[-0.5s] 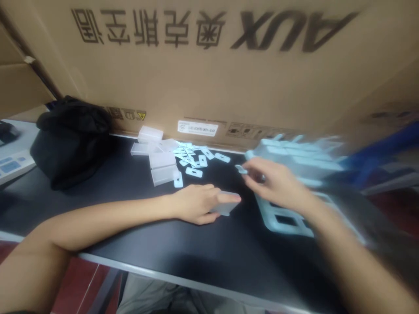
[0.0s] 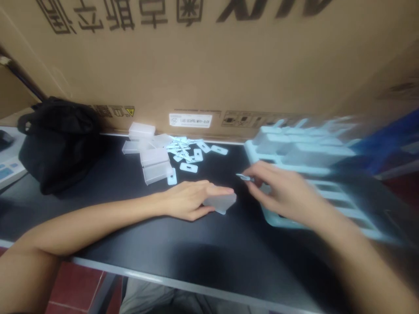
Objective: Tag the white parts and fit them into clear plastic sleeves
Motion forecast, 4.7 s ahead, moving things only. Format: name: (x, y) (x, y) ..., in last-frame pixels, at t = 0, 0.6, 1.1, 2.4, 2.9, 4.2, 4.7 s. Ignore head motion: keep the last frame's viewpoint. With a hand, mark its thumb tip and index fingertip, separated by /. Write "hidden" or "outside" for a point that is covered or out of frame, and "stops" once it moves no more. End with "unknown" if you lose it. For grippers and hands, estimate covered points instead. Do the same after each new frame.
clear plastic sleeve with blue cap: (221, 201) (219, 202) (204, 181) (204, 183) (208, 185) (290, 151) (294, 154)
light blue plastic stick: (245, 178) (236, 182) (248, 178) (229, 182) (231, 175) hidden hidden
left hand: (212, 208)/(230, 192) (210, 209)/(231, 192) (209, 192)/(193, 170) (213, 189)/(194, 179) (216, 197)/(205, 181) (214, 205)/(224, 190) (214, 205)/(223, 193)
right hand: (249, 182)/(245, 182) (242, 185)/(238, 187) (242, 180)/(245, 163) (217, 183)/(227, 163) (220, 185)/(234, 166) (266, 158)/(283, 134) (272, 152)/(292, 138)

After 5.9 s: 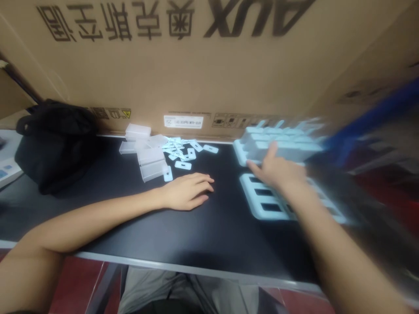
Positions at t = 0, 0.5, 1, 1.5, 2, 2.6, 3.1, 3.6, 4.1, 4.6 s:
clear plastic sleeve: (153, 170) (153, 170) (153, 170) (153, 170) (163, 172) (213, 172) (220, 167) (223, 165) (215, 179) (212, 182)
light blue slotted cap: (183, 165) (183, 165) (183, 165) (183, 165) (183, 165) (183, 165) (183, 165) (204, 173) (209, 191) (204, 191)
light blue grid tray: (290, 198) (290, 198) (291, 191) (291, 185) stops
left hand: (206, 198)/(211, 193) (205, 198)/(210, 193) (183, 155)/(181, 149) (175, 166)/(176, 155) (160, 180)/(168, 169) (213, 187)/(206, 169) (194, 179)/(181, 179) (197, 179)/(196, 176) (204, 196)/(198, 182) (203, 196)/(199, 181)

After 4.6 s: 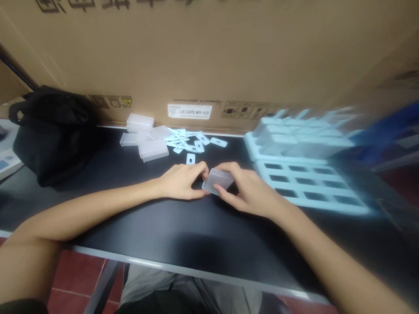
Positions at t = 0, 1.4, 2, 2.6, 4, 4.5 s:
clear plastic sleeve: (219, 180) (227, 173) (253, 151) (253, 154) (247, 161) (239, 167)
light blue slotted cap: (209, 188) (224, 184) (236, 161) (236, 163) (229, 161) (223, 167)
left hand: (208, 193)/(204, 177) (179, 145)/(182, 143) (205, 164)/(210, 158) (217, 167)/(211, 161) (200, 168)/(193, 162) (200, 167)/(194, 162)
right hand: (217, 186)/(217, 174) (226, 180)/(222, 167) (247, 157)/(257, 135) (245, 159)/(256, 135) (238, 163)/(250, 154) (233, 169)/(240, 159)

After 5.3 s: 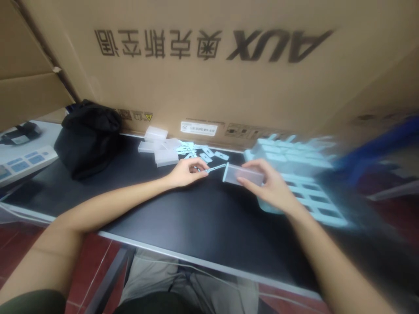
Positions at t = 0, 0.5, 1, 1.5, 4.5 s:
clear plastic sleeve: (244, 176) (248, 176) (239, 182) (233, 184) (341, 167)
light blue slotted cap: (226, 173) (229, 171) (221, 178) (218, 181) hidden
light blue plastic stick: (213, 168) (214, 172) (210, 172) (209, 176) hidden
left hand: (209, 175)/(208, 171) (208, 175)/(208, 172) (209, 175)/(207, 170) (214, 182)/(209, 172) (196, 170)/(199, 163)
right hand: (238, 178)/(243, 170) (241, 177)/(243, 168) (233, 184)/(233, 175) (223, 188)/(222, 172) (331, 156)/(376, 146)

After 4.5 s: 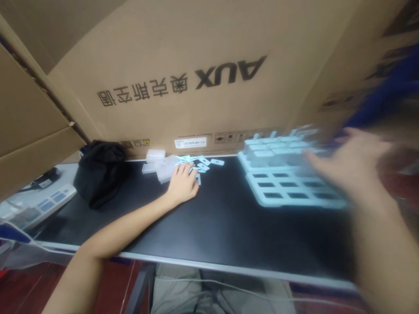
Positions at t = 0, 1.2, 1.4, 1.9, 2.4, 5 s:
clear plastic sleeve: (318, 154) (310, 166) stops
clear plastic sleeve: (166, 174) (169, 175) (171, 174) (179, 178) (190, 186) (187, 187)
left hand: (197, 182)/(198, 174) (167, 183)/(168, 171) (168, 181)/(170, 171) (171, 184)/(175, 177) (178, 188)/(185, 182) (35, 202)/(17, 216)
right hand: (306, 147)/(342, 131) (219, 191)/(209, 183) (219, 189)/(210, 183) (219, 189)/(211, 183) (220, 191)/(211, 183) (228, 188)/(224, 176)

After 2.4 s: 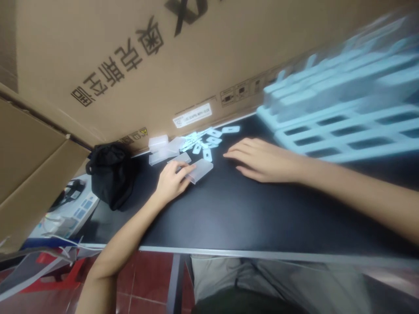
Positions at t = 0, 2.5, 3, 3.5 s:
left hand: (188, 175)/(194, 167) (63, 220)/(56, 234) unknown
right hand: (237, 166)/(225, 159) (247, 162)/(239, 147) (247, 160)/(234, 150) (248, 159)/(233, 151)

